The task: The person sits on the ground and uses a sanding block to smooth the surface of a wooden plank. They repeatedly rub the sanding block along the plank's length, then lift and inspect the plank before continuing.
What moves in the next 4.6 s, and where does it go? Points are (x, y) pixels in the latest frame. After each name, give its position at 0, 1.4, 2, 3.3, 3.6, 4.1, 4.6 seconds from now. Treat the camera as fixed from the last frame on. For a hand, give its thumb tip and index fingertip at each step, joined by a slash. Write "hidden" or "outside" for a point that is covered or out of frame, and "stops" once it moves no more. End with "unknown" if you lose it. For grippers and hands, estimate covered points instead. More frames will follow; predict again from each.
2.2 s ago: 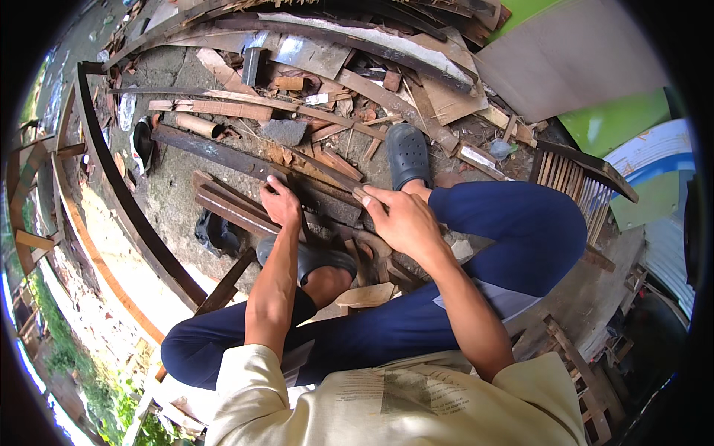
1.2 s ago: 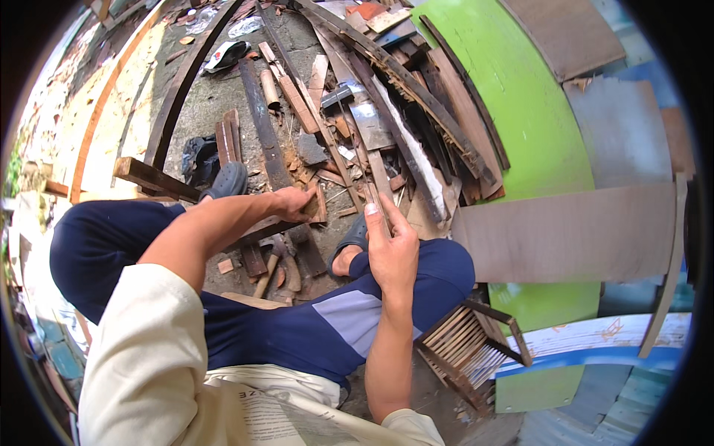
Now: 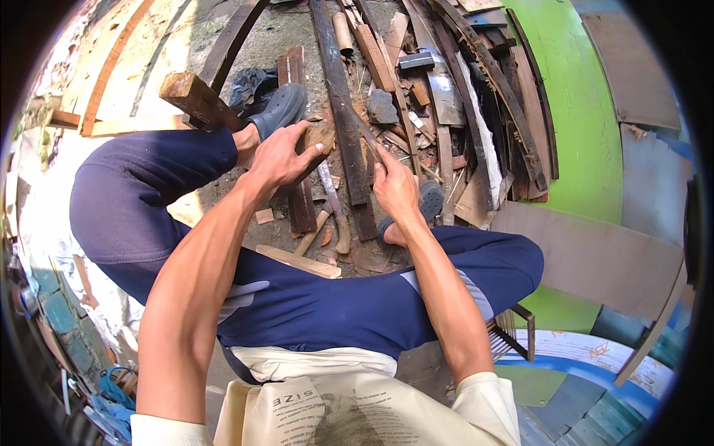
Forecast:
short dark wooden beam: (311, 153) (416, 157) (448, 164) (432, 153) (407, 158) (375, 159) (328, 165)
left hand: (321, 147)/(310, 127) (410, 171)/(416, 133) (455, 169)/(454, 148) (463, 152)/(449, 112) (429, 140)/(414, 119) (358, 82)/(368, 95) (227, 68)/(278, 80)
right hand: (380, 168)/(381, 146) (395, 186)/(431, 152) (421, 189)/(455, 161) (404, 189)/(442, 143) (379, 196)/(410, 142) (351, 217)/(390, 157) (352, 252)/(364, 192)

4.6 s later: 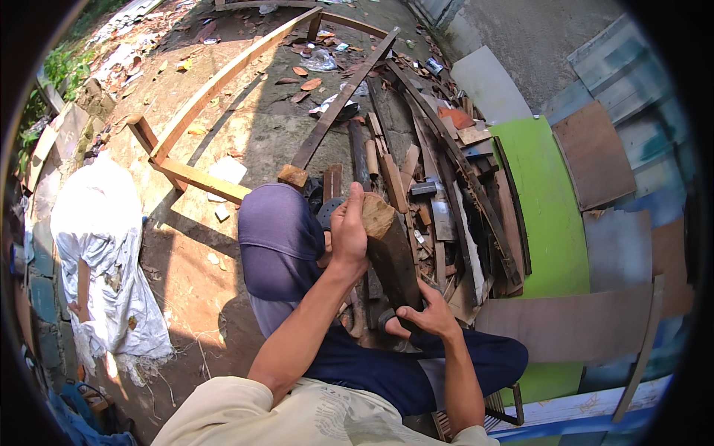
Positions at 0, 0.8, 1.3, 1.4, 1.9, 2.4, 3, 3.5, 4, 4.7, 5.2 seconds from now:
short dark wooden beam: (392, 254) (321, 249) (317, 231) (310, 222) (281, 157) (299, 149) (289, 155) (290, 163) (288, 170) (271, 179) (273, 175)
left hand: (352, 184)/(379, 201) (224, 171)/(266, 161) (279, 119)/(291, 125) (281, 117)/(291, 126) (270, 123)/(272, 135) (281, 151)/(266, 132) (291, 178)/(267, 141) (306, 195)/(255, 156) (303, 189)/(259, 169) (284, 193)/(248, 178) (297, 176)/(284, 173)
right hand: (394, 312)/(400, 277) (343, 309)/(337, 257) (326, 240)/(314, 227) (320, 219)/(309, 213) (295, 145)/(292, 160) (295, 138)/(292, 159) (302, 144)/(295, 165) (315, 132)/(316, 142) (319, 130)/(318, 135) (307, 141)/(311, 151) (315, 153)/(322, 138)

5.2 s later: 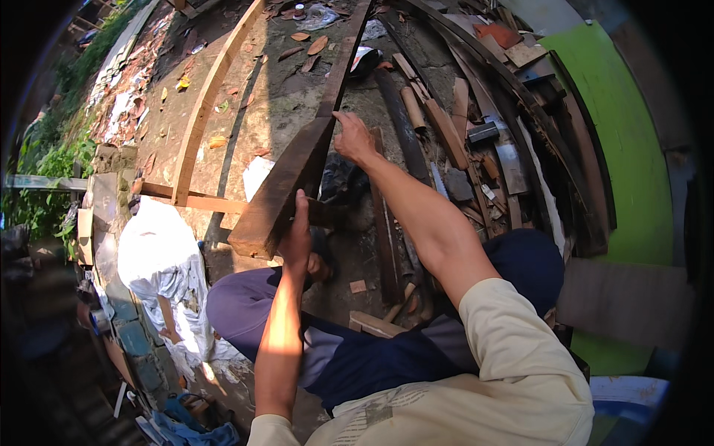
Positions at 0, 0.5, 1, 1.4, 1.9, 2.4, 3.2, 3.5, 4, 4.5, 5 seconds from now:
short dark wooden beam: (286, 187) (282, 192) (281, 195) (288, 196) (311, 197) (303, 198) (301, 199) (291, 197) (303, 186) (323, 180) (321, 186)
left hand: (301, 194)/(290, 189) (298, 196)/(288, 192) (292, 226)/(280, 215) (274, 132)/(285, 139) (318, 126)/(315, 136) (316, 125)/(313, 135) (315, 128)/(313, 137) (297, 137)/(306, 140) (293, 217)/(282, 200) (332, 196)/(289, 184) (330, 194)/(290, 184)
right hand: (332, 134)/(334, 113) (327, 145)/(324, 119) (317, 128)/(327, 119) (320, 126)/(324, 131) (327, 125)/(329, 133) (326, 125)/(326, 135) (321, 128)/(321, 135) (309, 131)/(309, 138) (317, 126)/(318, 132) (329, 123)/(329, 132) (325, 123)/(323, 132)

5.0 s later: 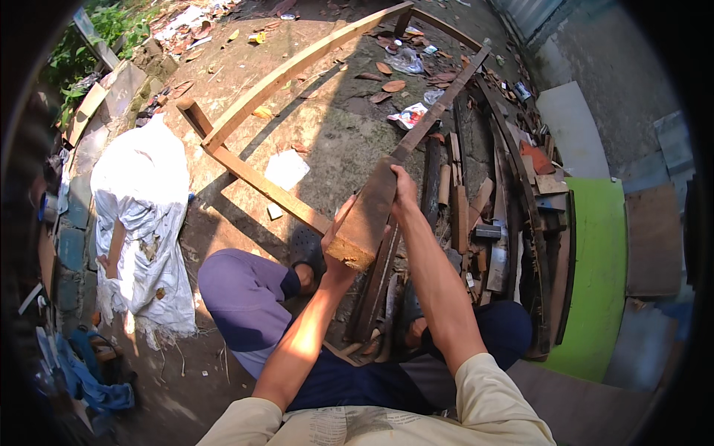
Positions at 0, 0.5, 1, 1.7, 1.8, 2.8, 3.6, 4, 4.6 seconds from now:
short dark wooden beam: (367, 214) (346, 211) (328, 205) (327, 209) (328, 209) (334, 196) (350, 200) (356, 202) (345, 200)
left hand: (381, 227)/(355, 200) (360, 235)/(350, 209) (369, 229)/(352, 216) (366, 224)/(344, 213) (366, 224)/(344, 213) (375, 215)/(353, 198) (373, 219)/(354, 203) (380, 218)/(359, 197) (374, 220)/(355, 202)
right hand: (392, 163)/(383, 169) (385, 164)/(375, 172) (376, 164)/(372, 173) (375, 166)/(371, 177) (375, 167)/(371, 177) (384, 156)/(367, 167) (384, 189)/(386, 158) (388, 192)/(390, 157) (382, 192)/(384, 155)

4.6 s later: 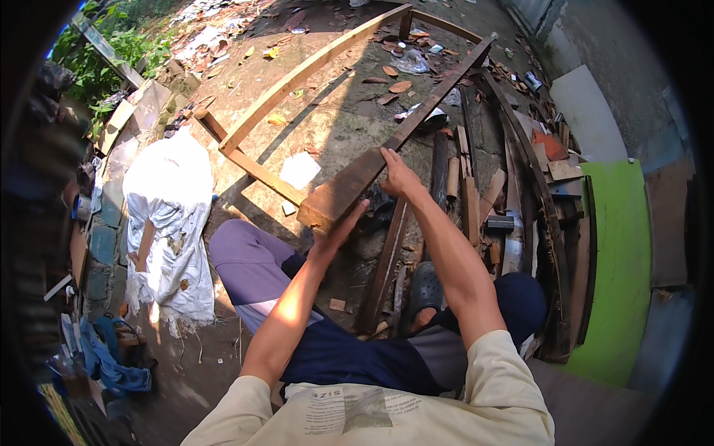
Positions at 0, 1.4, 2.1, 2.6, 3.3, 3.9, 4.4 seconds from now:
short dark wooden beam: (344, 190) (348, 186) (342, 185) (346, 183) (434, 209) (466, 291) (478, 285)
left hand: (366, 204)/(350, 190) (349, 233)/(297, 193) (353, 205)/(335, 192) (345, 215)/(334, 197) (325, 201)/(321, 171) (395, 260)/(390, 252) (384, 260)/(365, 271)
right hand: (383, 183)/(383, 148) (378, 185)/(390, 153) (379, 174)/(387, 146) (381, 168)/(389, 156) (444, 183)/(440, 186) (468, 285)/(488, 279) (470, 311)/(485, 298)

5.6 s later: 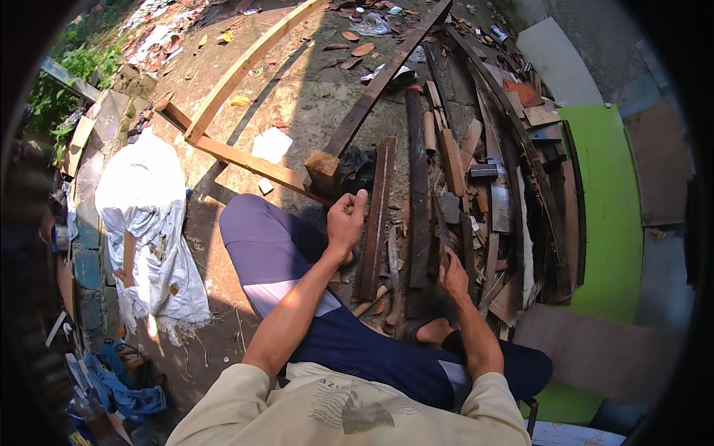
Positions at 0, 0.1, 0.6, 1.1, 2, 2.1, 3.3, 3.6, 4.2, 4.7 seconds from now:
hand saw with wooden handle: (442, 229) (445, 227) (272, 231) (193, 268) (222, 201) (168, 210) (431, 208) (389, 181) (313, 132) (439, 158)
long wooden frame with short legs: (379, 84) (379, 84) (379, 84) (379, 84) (379, 84) (379, 84) (379, 84) (372, 97) (374, 91) (390, 86)
left hand: (366, 193)/(361, 213) (375, 190)/(370, 208) (310, 165)/(313, 162) (329, 164)/(327, 148) (339, 175)/(323, 155) (335, 170)/(319, 155) (316, 165)/(298, 149) (326, 166)/(312, 151) (241, 147)/(247, 161) (287, 157)/(267, 181)
right hand: (443, 269)/(452, 250) (456, 258)/(464, 240) (427, 258)/(434, 223) (362, 285)/(357, 251) (347, 302)/(350, 254) (356, 298)/(354, 252) (411, 268)/(405, 242) (397, 257)/(409, 224) (349, 145)/(364, 140) (426, 210)/(435, 203)

